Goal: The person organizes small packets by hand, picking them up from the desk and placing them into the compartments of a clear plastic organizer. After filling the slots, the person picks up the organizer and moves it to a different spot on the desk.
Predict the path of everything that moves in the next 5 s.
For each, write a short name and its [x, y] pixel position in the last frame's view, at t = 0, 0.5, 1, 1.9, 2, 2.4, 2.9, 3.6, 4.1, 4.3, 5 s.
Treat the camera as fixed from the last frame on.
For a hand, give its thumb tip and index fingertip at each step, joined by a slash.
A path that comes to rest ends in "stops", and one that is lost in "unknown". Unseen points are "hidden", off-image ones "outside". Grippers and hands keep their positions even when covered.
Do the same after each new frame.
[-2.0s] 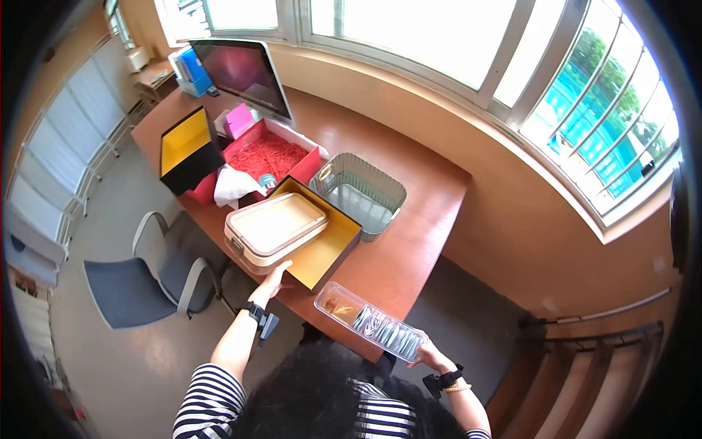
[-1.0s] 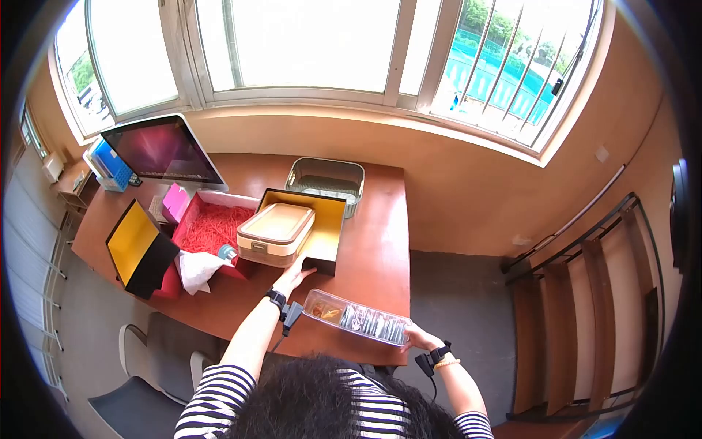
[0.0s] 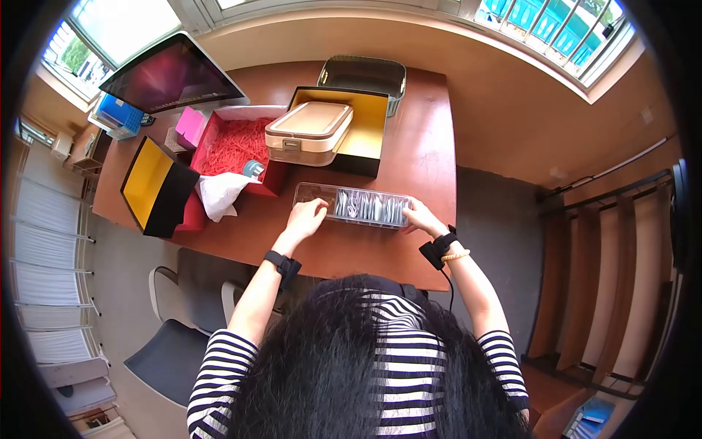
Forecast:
clear plastic compartment organizer: [352, 206] [342, 215] stops
left hand: [326, 209]/[324, 205] [316, 216]/[317, 216] [361, 212]/[362, 204] [380, 217]/[385, 210] [385, 216]/[391, 211] [388, 218]/[387, 211] [385, 213]/[390, 211] [402, 192]/[404, 184] [377, 210]/[381, 206] stops
right hand: [404, 210]/[397, 200] [397, 216]/[401, 201] [394, 212]/[398, 211] [427, 193]/[427, 199] [425, 198]/[425, 203] [428, 207]/[427, 206] [427, 207]/[424, 207] [405, 209]/[403, 204] [421, 209]/[423, 203] [420, 212]/[420, 209] [418, 212]/[415, 212]

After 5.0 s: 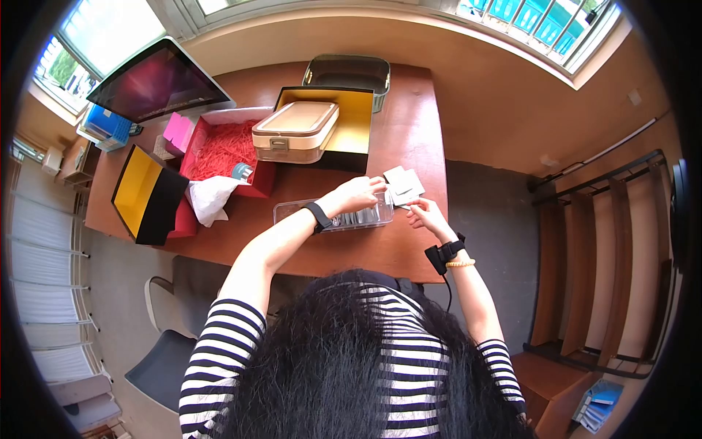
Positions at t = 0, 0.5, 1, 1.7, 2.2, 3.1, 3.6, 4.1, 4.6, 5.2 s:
bunch of small silver packets: hidden [376, 206] [407, 182] [396, 192] [396, 198] [396, 198] [396, 198] [396, 198] [396, 198] [403, 190]
left hand: [371, 206]/[368, 202] [380, 191]/[380, 188] [367, 187]/[365, 184] [355, 218]/[359, 212] [354, 220]/[360, 213] [352, 212]/[356, 211] [353, 223]/[359, 217] [359, 215]/[357, 211] [358, 204]/[353, 201] [364, 183]/[363, 177]
right hand: [410, 205]/[407, 205] [391, 217]/[389, 196] [406, 190]/[406, 189] [410, 198]/[413, 185] [410, 199]/[409, 191] [404, 199]/[398, 197] [403, 201]/[397, 201] [400, 204]/[394, 204] [395, 207]/[389, 204] [412, 191]/[413, 188]

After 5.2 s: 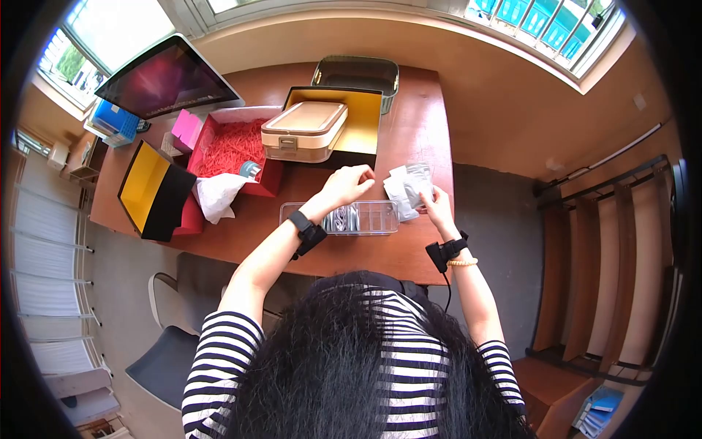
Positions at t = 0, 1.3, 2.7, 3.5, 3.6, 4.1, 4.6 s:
bunch of small silver packets: [410, 191] [391, 195] [391, 195] [391, 195] [391, 195] [391, 195] [397, 195]
left hand: [372, 183]/[371, 177] [353, 222]/[346, 212] [354, 213]/[349, 214] [356, 218]/[349, 216] [356, 218]/[348, 217] [350, 203]/[342, 201] [365, 195]/[357, 194]
right hand: [419, 192]/[420, 190] [405, 205]/[400, 203] [408, 210]/[403, 209] [406, 212]/[400, 211] [406, 212]/[400, 211] [407, 211]/[402, 210] [407, 198]/[408, 190]

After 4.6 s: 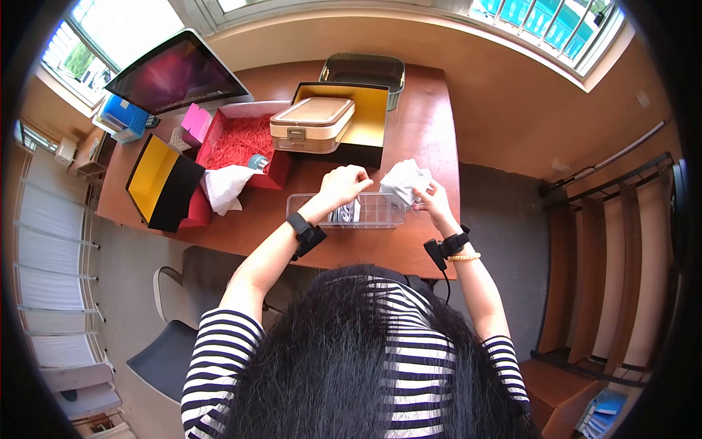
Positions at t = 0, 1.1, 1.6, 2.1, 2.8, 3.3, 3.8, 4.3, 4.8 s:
left hand: [372, 184]/[363, 184] [360, 210]/[354, 207] [385, 186]/[379, 185] [334, 204]/[330, 202] [337, 206]/[327, 199] [337, 211]/[331, 208] [337, 207]/[331, 207] stops
right hand: [413, 189]/[415, 182] [421, 197]/[418, 191] [406, 192]/[402, 185] [425, 190]/[429, 179] [417, 198]/[418, 186] [416, 199]/[415, 190] [418, 200]/[413, 195] [417, 200]/[411, 198] [419, 202]/[414, 201]

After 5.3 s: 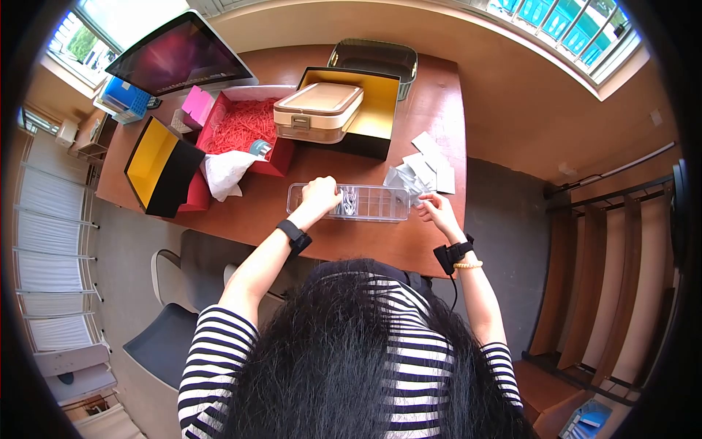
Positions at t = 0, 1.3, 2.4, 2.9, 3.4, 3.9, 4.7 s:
left hand: [340, 197]/[333, 195] [341, 184]/[329, 184] [342, 172]/[344, 167] [295, 201]/[291, 190] [293, 192]/[293, 181] stops
right hand: [424, 200]/[420, 199] [421, 199]/[415, 195] [410, 177]/[408, 171] [400, 206]/[403, 193] [402, 208]/[401, 190] [399, 201]/[401, 183] [401, 202]/[401, 183]

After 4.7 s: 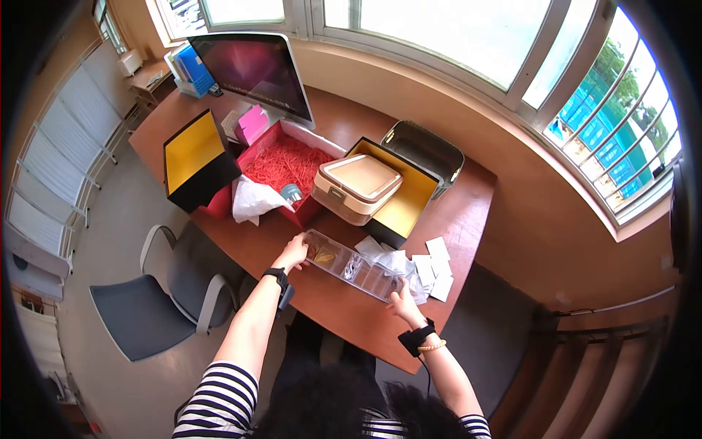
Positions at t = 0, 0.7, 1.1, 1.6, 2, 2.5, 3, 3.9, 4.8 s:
clear plastic compartment organizer: [352, 267] [345, 269] [329, 277] [334, 270] [337, 265] [337, 265] [338, 264] [326, 268] [326, 268]
bunch of small silver packets: [400, 266] [400, 266] [400, 266] [400, 266] [400, 266] [399, 265] [410, 269] [384, 240] [370, 242]
left hand: [306, 246]/[307, 235] [303, 248]/[312, 235] [288, 251]/[297, 240] [287, 249]/[295, 238] [292, 242]/[298, 226] [293, 240]/[300, 227] [293, 242]/[300, 228] [369, 264]/[377, 248] [344, 252]/[355, 244]
right hand: [394, 295]/[402, 277] [388, 302]/[396, 288] [371, 309]/[380, 294] [377, 293]/[384, 283] [410, 273]/[428, 263] [395, 280]/[418, 259] [402, 279]/[423, 269] [377, 250]/[389, 238] [386, 256]/[391, 242]

